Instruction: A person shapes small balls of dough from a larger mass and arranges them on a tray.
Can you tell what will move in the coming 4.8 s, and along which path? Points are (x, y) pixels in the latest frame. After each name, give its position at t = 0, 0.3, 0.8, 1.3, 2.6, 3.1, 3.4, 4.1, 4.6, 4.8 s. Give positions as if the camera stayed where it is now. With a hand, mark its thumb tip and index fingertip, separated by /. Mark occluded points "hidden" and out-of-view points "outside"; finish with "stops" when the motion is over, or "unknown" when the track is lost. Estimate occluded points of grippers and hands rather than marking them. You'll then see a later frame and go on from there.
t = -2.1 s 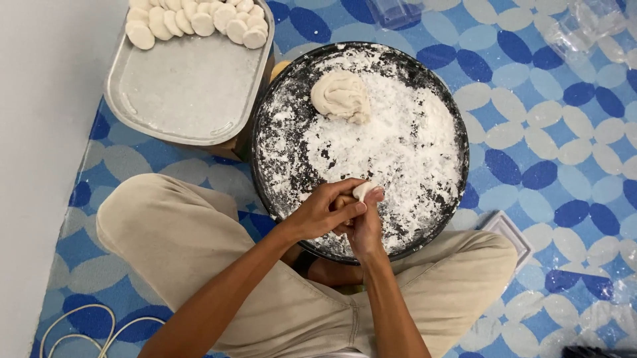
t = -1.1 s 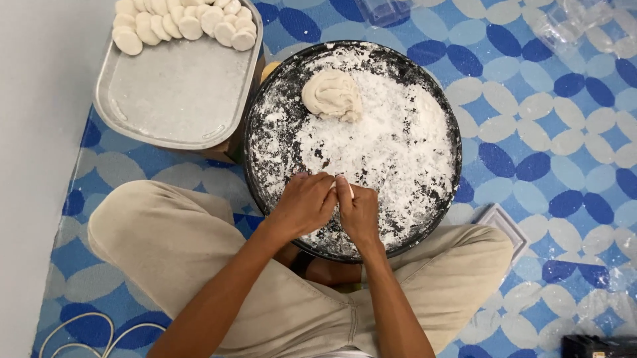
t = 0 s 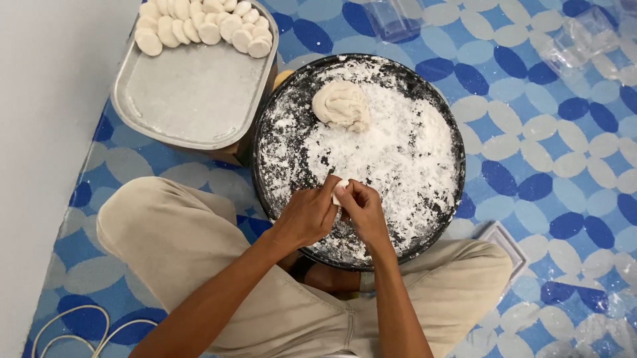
small white dough piece: (339, 192) (340, 195) (343, 191) (344, 180) (355, 210) (347, 191) (355, 191) (346, 184) (360, 197) (361, 200)
left hand: (333, 194)/(338, 190) (329, 200)/(344, 190) (334, 193)/(333, 168) (331, 175)/(333, 190) (346, 200)/(351, 207) (350, 200)/(351, 186) (355, 188)/(359, 184) (356, 187)/(358, 187) (347, 211)/(357, 187) (352, 204)/(356, 193)
right hand: (336, 188)/(341, 207) (337, 187)/(332, 208) (353, 181)/(341, 201) (368, 189)/(335, 203) (357, 197)/(347, 218) (360, 184)/(344, 210) (370, 184)/(357, 168) (415, 180)/(388, 149) (360, 204)/(360, 185) (364, 204)/(368, 194)

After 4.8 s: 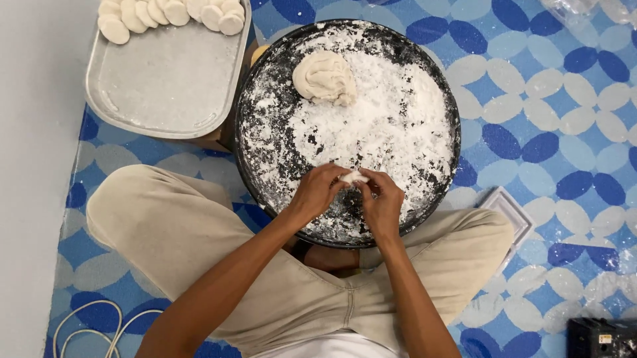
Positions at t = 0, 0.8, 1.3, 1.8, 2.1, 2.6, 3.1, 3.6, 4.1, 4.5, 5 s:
small white dough piece: (353, 178) (349, 178) (353, 183) (348, 183) (352, 181) (349, 173) (355, 182) (366, 193) (361, 170) (346, 164) (338, 158)
left hand: (344, 183)/(348, 171) (338, 194)/(344, 180) (346, 212)/(350, 183) (352, 213)/(354, 180) (351, 207)/(358, 178) (336, 188)/(353, 178) (344, 186)/(348, 178) (362, 196)/(364, 194) (362, 180)/(364, 162) (338, 158)/(357, 146) (333, 157)/(347, 149)
right hand: (357, 182)/(360, 172) (351, 187)/(379, 144) (374, 180)/(393, 131) (373, 178)/(376, 150) (373, 183)/(371, 156) (361, 190)/(360, 174) (363, 192)/(363, 174) (343, 190)/(342, 160) (355, 187)/(379, 137) (346, 173)/(350, 164) (340, 172)/(340, 171)

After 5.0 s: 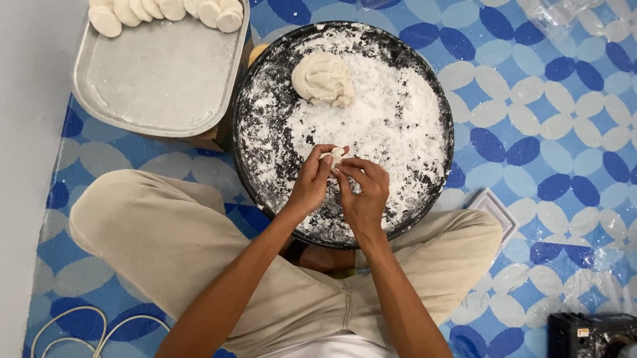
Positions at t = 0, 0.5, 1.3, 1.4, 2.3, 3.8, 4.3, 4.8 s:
small white dough piece: (333, 157) (339, 159) (325, 163) (326, 163) (331, 165) (346, 176) (340, 173) (349, 189)
left hand: (329, 157)/(342, 149) (331, 161)/(343, 153) (316, 149)/(332, 140) (314, 153)/(331, 143) (339, 179)/(340, 152) (349, 185)/(337, 159) (350, 186)/(348, 159) (354, 200)/(349, 190)
right hand: (335, 171)/(335, 170) (335, 169)/(338, 167) (340, 171)/(336, 163) (331, 171)/(328, 162) (338, 183)/(337, 177) (345, 183)/(339, 164) (325, 186)/(347, 132) (335, 185)/(346, 147)

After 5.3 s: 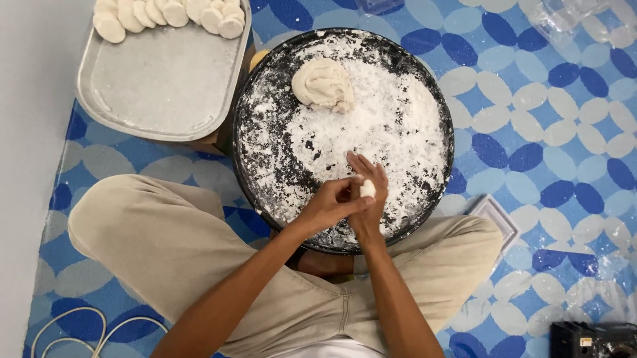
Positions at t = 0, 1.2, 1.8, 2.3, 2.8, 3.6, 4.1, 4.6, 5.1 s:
small white dough piece: (367, 189) (358, 195) (359, 202) (350, 191) (350, 199) (347, 190) (346, 167) (334, 171) (354, 171)
left hand: (370, 202)/(368, 192) (359, 198)/(346, 208) (357, 210)/(358, 205) (352, 200)/(348, 208) (348, 206)/(348, 174) (353, 203)/(355, 196) (349, 177)/(341, 172) (333, 176)/(339, 182) (342, 179)/(346, 184)
right hand: (355, 171)/(348, 159) (337, 181)/(357, 146) (329, 192)/(331, 169) (331, 183)/(357, 148) (326, 202)/(326, 162) (319, 183)/(319, 158) (330, 156)/(328, 133) (319, 187)/(332, 124) (334, 160)/(319, 160)

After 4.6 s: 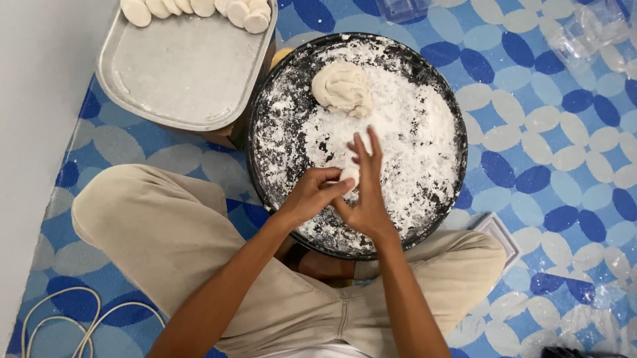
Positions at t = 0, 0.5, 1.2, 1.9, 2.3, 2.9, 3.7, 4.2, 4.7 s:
small white dough piece: (349, 176) (368, 178) (360, 195) (360, 185) (349, 183) (354, 199) (361, 200) (356, 194) (347, 195)
left hand: (347, 181)/(351, 188) (355, 185)/(357, 189) (361, 199)/(358, 204) (367, 204)/(358, 192) (347, 192)/(350, 192) (351, 213)/(350, 200) (358, 203)/(355, 206) (361, 209)/(354, 204) (351, 207)/(353, 202)
right hand: (333, 191)/(353, 130) (350, 165)/(334, 164) (332, 182)/(339, 153) (343, 168)/(342, 147) (335, 201)/(360, 139) (327, 192)/(341, 160) (328, 190)/(336, 161) (339, 178)/(344, 154) (341, 196)/(340, 160)

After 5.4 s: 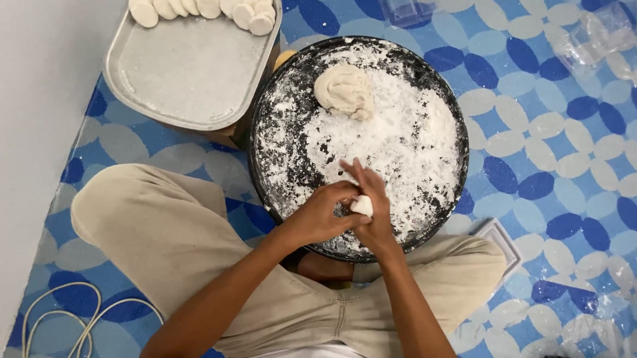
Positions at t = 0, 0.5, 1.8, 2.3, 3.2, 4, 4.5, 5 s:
small white dough piece: (362, 206) (357, 201) (366, 205) (366, 202) (365, 183) (361, 184) (362, 184) (363, 190)
left hand: (364, 219)/(367, 201) (358, 208)/(349, 212) (364, 219)/(362, 200) (362, 204)/(362, 212) (371, 200)/(363, 177) (350, 186)/(349, 187) (356, 188)/(361, 198) (361, 190)/(359, 207)
right hand: (341, 193)/(352, 158) (343, 190)/(347, 155) (342, 200)/(343, 173) (350, 192)/(380, 150) (361, 185)/(368, 158) (365, 187)/(359, 204) (358, 189)/(350, 199) (370, 189)/(356, 211)

